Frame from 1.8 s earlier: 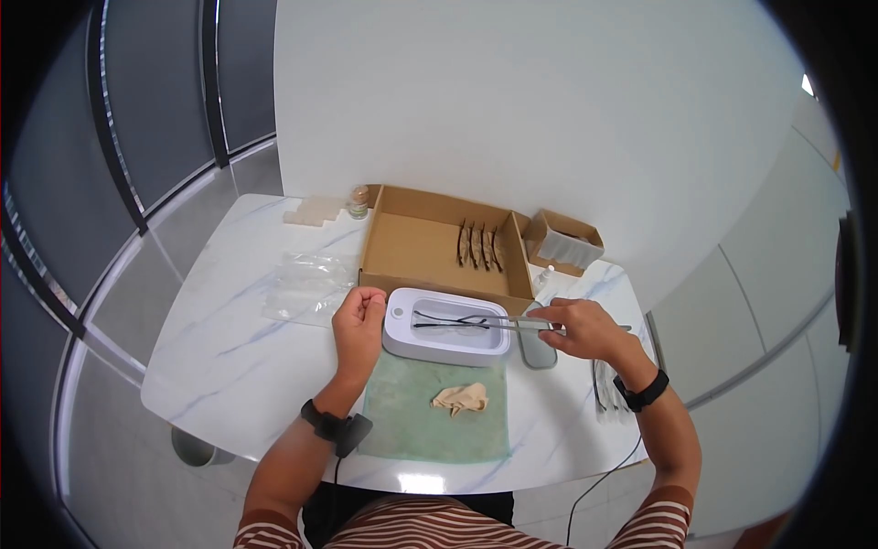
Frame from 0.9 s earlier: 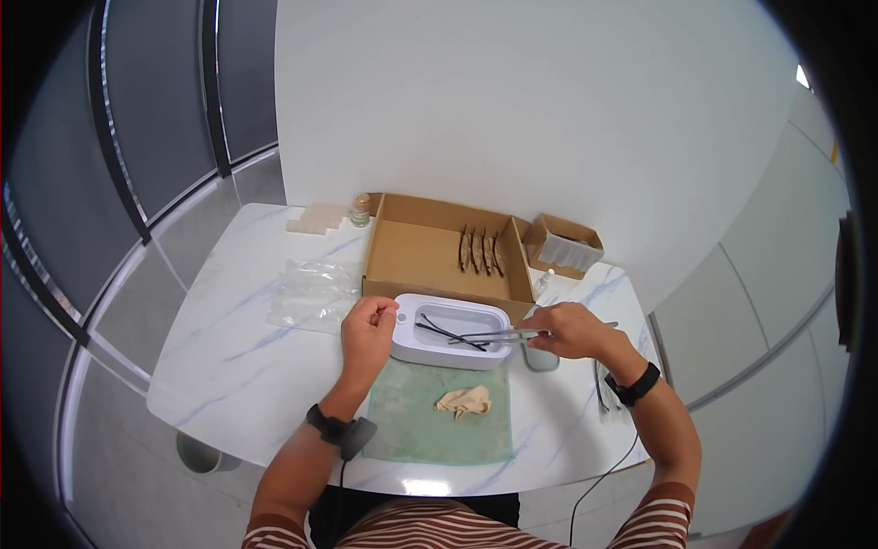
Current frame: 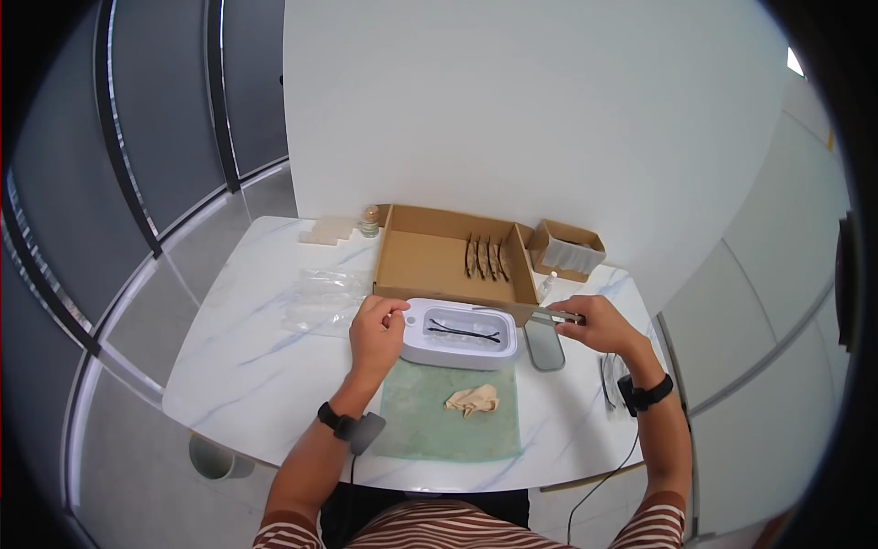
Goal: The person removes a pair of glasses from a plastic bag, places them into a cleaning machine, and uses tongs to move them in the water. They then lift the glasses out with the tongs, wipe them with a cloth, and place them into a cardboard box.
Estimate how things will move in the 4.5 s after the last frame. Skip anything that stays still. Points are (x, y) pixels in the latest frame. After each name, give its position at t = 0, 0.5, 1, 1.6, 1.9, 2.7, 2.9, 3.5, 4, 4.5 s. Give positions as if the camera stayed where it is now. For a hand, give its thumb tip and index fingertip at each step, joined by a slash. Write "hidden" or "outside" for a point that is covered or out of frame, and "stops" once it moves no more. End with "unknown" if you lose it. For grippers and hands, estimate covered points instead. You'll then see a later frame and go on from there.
long metal tongs: (557, 317) (559, 317) (566, 317) (564, 316) (566, 318) (542, 333) (543, 341) (545, 334) (551, 319) (536, 313)
left hand: (397, 311)/(403, 306) (386, 325)/(397, 316) (403, 344)/(411, 322) (390, 337)/(410, 321) (406, 312)/(413, 307) (380, 303)/(365, 323) (380, 304)/(366, 324) (383, 305)/(369, 324) stops
right hand: (560, 331)/(550, 311) (572, 332)/(564, 309) (576, 330)/(567, 312) (573, 328)/(564, 309) (571, 330)/(561, 310) (551, 341)/(538, 329) (551, 346)/(534, 333) (549, 346)/(535, 328) (560, 327)/(548, 313) (546, 325)/(532, 310)

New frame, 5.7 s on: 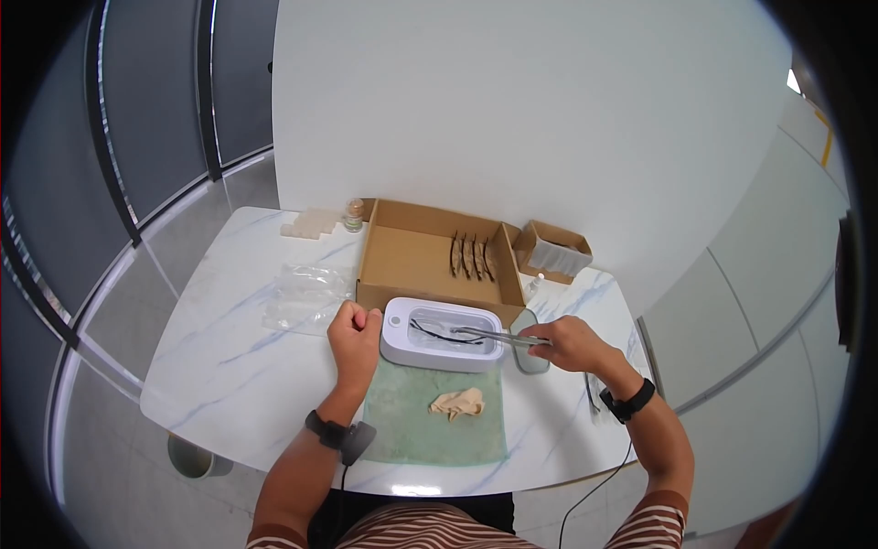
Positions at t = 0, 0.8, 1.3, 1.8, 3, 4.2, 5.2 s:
long metal tongs: (528, 340) (530, 343) (536, 349) (527, 323) (532, 318) (527, 326) (536, 335)
left hand: (375, 310)/(360, 327) (375, 310)/(360, 328) (378, 310)/(362, 329) (374, 310)/(359, 328) (371, 301)/(366, 305) stops
right hand: (534, 354)/(526, 338) (535, 354)/(525, 335) (552, 368)/(542, 342) (538, 333)/(527, 318) (537, 331)/(524, 315) (530, 338)/(517, 324) (544, 348)/(530, 331)

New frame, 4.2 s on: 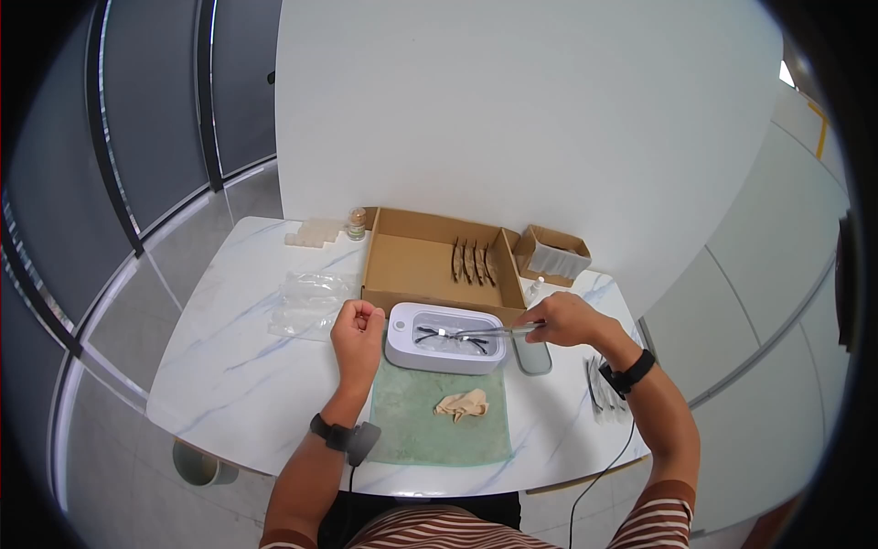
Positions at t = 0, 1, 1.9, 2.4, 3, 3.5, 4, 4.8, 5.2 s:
right hand: (531, 339)/(518, 326) (545, 349)/(531, 333) (542, 348)/(529, 329) (544, 345)/(532, 328) (551, 340)/(536, 322) (547, 334)/(532, 324) (552, 331)/(535, 320) (534, 357)/(525, 339) (551, 340)/(536, 319)

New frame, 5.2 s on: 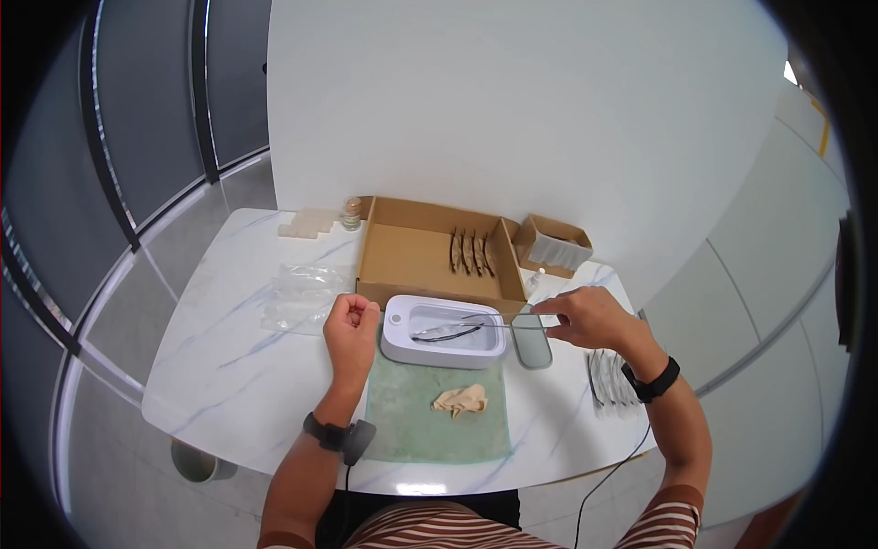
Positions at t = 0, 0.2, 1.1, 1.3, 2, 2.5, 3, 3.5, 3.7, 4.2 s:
long metal tongs: (542, 321) (538, 320) (523, 324) (535, 329) (527, 319) (529, 327) (535, 327) (535, 328) (535, 327) (526, 332)
rimless glasses with black arms: (447, 331) (447, 331) (450, 329) (449, 322) (463, 259) (465, 268) (467, 270) (469, 270) (470, 268) (463, 282)
left hand: (373, 304)/(368, 307) (373, 303)/(368, 307) (372, 302)/(367, 306) (371, 302)/(366, 306) (379, 323)/(382, 309) (396, 341)/(405, 307) (401, 349)/(407, 314) (402, 347)/(405, 315) (405, 346)/(404, 315) (367, 289)/(363, 288)
right hand: (552, 334)/(537, 313) (548, 332)/(532, 312) (524, 340)/(510, 319) (530, 342)/(519, 321) (526, 335)/(522, 314) (529, 341)/(525, 320) (532, 341)/(528, 321) (534, 341)/(530, 321) (534, 340)/(530, 321) (526, 347)/(524, 326)

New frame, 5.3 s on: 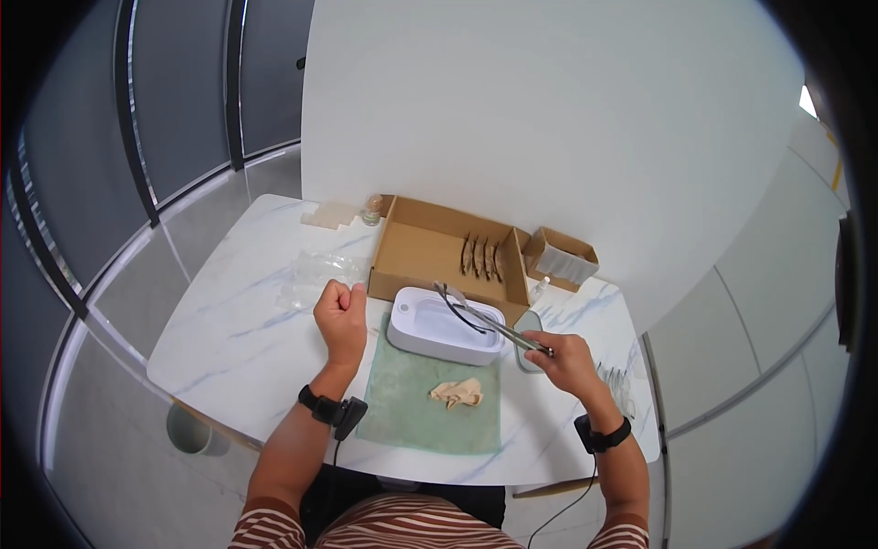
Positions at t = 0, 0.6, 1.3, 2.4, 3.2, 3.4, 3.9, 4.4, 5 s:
long metal tongs: (524, 342) (494, 375) (568, 352) (559, 371) stops
rimless glasses with black arms: (462, 309) (415, 368) (418, 368) (418, 368) (434, 373) (447, 377) (442, 390) (442, 386) (444, 381)
beige wiping cloth: (457, 393) (457, 393) (457, 393) (444, 394) (446, 394) (431, 397) (447, 398) (466, 385) (440, 427)
left hand: (358, 284)/(343, 309) (346, 280)/(331, 305) (353, 283)/(338, 308) (400, 317)/(385, 325) (405, 384)/(404, 380) (422, 391)/(422, 386) (430, 393)/(428, 389) (422, 394)/(418, 388) (424, 398)/(429, 390)
right hand: (528, 357)/(526, 337) (498, 386)/(490, 368) (564, 372)/(574, 354) (467, 406)/(464, 388) (467, 402)/(468, 394) (450, 406)/(450, 396) (465, 398)/(464, 392) (486, 385)/(483, 380) (461, 424)/(455, 420)

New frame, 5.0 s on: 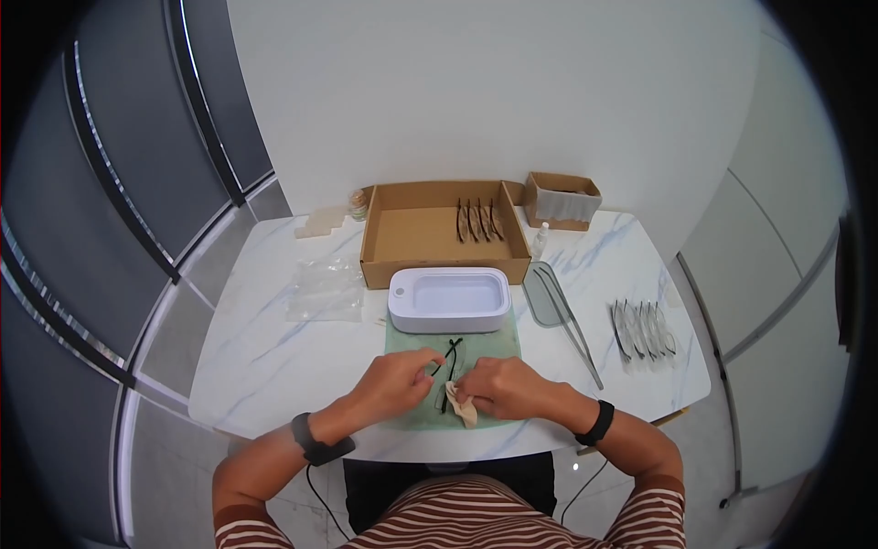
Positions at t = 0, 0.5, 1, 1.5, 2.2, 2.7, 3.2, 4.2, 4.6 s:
rimless glasses with black arms: (450, 357) (469, 370) (460, 363) (456, 370) (488, 370) (494, 347) (513, 349) (518, 333) (513, 334)
beige wiping cloth: (461, 404) (494, 382) (474, 372) (474, 377) (531, 332) (543, 331) (524, 342) (523, 319) (584, 279)
left hand: (430, 378)/(435, 369) (463, 354)/(468, 349) (465, 354)/(458, 348) (446, 386)/(438, 383) (447, 384)/(450, 386) (463, 364)/(468, 364) (495, 369)/(498, 369) (505, 351)/(509, 347) (491, 348)/(495, 347)
right hand: (475, 397)/(467, 394) (507, 382)/(498, 376) (489, 370)/(480, 368) (481, 370)/(477, 366) (534, 330)/(537, 322) (548, 331)/(554, 323) (531, 347)/(540, 339) (527, 319)/(540, 313) (586, 280)/(597, 275)

